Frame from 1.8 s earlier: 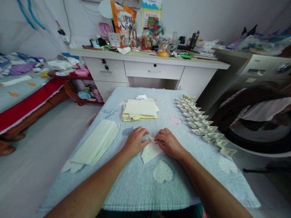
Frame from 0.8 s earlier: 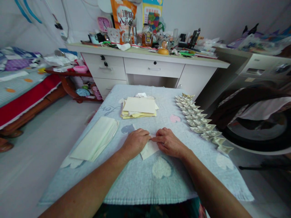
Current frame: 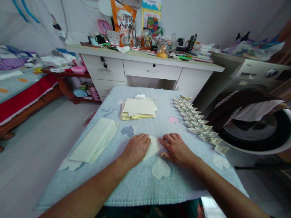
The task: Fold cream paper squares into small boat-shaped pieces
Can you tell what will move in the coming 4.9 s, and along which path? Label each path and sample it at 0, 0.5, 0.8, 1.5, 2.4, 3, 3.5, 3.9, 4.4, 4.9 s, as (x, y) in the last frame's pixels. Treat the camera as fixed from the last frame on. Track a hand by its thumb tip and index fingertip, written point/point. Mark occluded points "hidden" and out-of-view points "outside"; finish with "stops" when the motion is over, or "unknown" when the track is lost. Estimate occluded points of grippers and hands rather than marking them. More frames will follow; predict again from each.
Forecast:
cream paper being folded: (153, 147) (152, 148) (150, 148) (153, 138) stops
left hand: (147, 144)/(150, 141) (147, 142)/(152, 139) (146, 143)/(145, 137) (146, 136)/(151, 137) (148, 148)/(152, 138) (149, 145)/(152, 139) (149, 145)/(152, 138) (148, 142)/(151, 140) (151, 143)/(151, 141) (149, 139)/(150, 141)
right hand: (159, 154)/(158, 141) (159, 139)/(160, 138) (155, 142)/(157, 139) (159, 134)/(160, 132) (154, 147)/(152, 139) (154, 146)/(152, 139) (154, 144)/(152, 139) (155, 139)/(155, 141) (155, 141)/(154, 142) (154, 142)/(154, 141)

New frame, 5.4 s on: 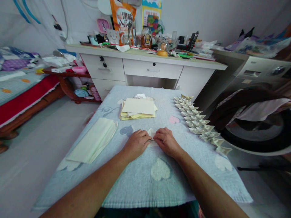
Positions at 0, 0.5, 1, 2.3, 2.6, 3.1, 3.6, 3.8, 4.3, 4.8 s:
cream paper being folded: (152, 138) (153, 138) (151, 138) (152, 138) (155, 138) (155, 138) (147, 139) (145, 139) (148, 138) (151, 138)
left hand: (150, 142)/(152, 141) (148, 138)/(148, 140) (148, 141)/(148, 142) (144, 137)/(143, 135) (146, 139)/(152, 137) (149, 143)/(153, 141) (142, 137)/(143, 137) (139, 135)/(141, 135) (145, 138)/(144, 129) (142, 138)/(144, 130)
right hand: (155, 139)/(153, 141) (158, 136)/(158, 138) (156, 141)/(152, 140) (160, 135)/(162, 137) (163, 136)/(164, 137) (161, 133)/(158, 132) (153, 137)/(153, 137) (151, 137)/(153, 137) (151, 138)/(154, 136) (163, 138)/(166, 130)

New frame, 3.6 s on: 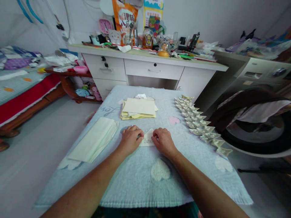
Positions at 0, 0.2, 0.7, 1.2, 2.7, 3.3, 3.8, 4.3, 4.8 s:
cream paper being folded: (148, 139) (146, 139) (148, 138) (151, 138) (154, 131) (152, 135) (153, 138) (156, 137) (153, 135)
left hand: (142, 137)/(143, 137) (139, 135)/(141, 135) (145, 138)/(144, 129) (143, 138)/(144, 130) (153, 138)/(153, 131) (148, 140)/(151, 134) (145, 142)/(149, 142) (148, 142)/(150, 143) (147, 139)/(147, 141)
right hand: (153, 137)/(153, 137) (151, 137)/(153, 137) (151, 138)/(154, 136) (164, 138)/(166, 130) (154, 136)/(153, 134) (160, 138)/(157, 136) (161, 145)/(155, 141) (165, 145)/(163, 140) (159, 139)/(159, 142)

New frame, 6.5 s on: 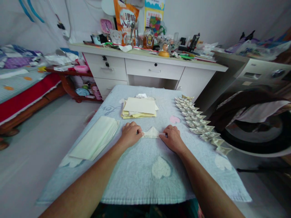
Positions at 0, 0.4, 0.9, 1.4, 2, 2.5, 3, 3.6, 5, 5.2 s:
left hand: (143, 134)/(140, 135) (143, 133)/(146, 129) (148, 142)/(155, 138) (150, 146)/(156, 137) (151, 146)/(156, 138) (148, 136)/(150, 136) (145, 136)/(144, 135) (142, 135)/(143, 135) (145, 138)/(148, 135) (147, 140)/(148, 134)
right hand: (161, 134)/(163, 137) (163, 134)/(165, 138) (163, 134)/(165, 137) (164, 134)/(165, 136) (158, 134)/(156, 135) (152, 135)/(156, 135) (154, 136)/(157, 130) (167, 136)/(168, 128) (160, 138)/(159, 133) (155, 139)/(154, 134)

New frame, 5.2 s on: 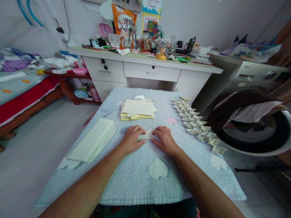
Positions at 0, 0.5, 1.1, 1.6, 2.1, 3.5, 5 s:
cream paper being folded: (149, 135) (151, 128) (149, 133) (150, 134) (150, 137) (153, 142) (150, 140)
left hand: (145, 141)/(146, 135) (145, 135)/(143, 132) (150, 142)/(149, 130) (147, 141)/(147, 125) (148, 141)/(151, 128) (150, 133)/(150, 136) (146, 132)/(145, 134)
right hand: (153, 140)/(152, 135) (157, 132)/(155, 133) (152, 138)/(153, 136) (153, 137)/(152, 136) (153, 140)/(153, 134) (150, 140)/(151, 137) (157, 134)/(153, 137)

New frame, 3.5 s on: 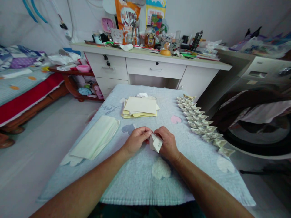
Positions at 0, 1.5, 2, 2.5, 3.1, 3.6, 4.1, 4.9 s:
cream paper being folded: (156, 142) (153, 139) (153, 140) (150, 142) (153, 134) (150, 132) stops
left hand: (154, 132)/(153, 135) (149, 130)/(148, 133) (150, 131)/(148, 133) (149, 131)/(147, 136) (155, 136)/(150, 126) (150, 131)/(145, 123) (152, 136)/(151, 132) (153, 137)/(153, 135)
right hand: (153, 139)/(153, 135) (160, 133)/(156, 136) (160, 133)/(156, 137) (156, 136)/(156, 140) (159, 129)/(159, 134) (155, 135)/(153, 127) (157, 137)/(153, 136) (156, 139)/(152, 138)

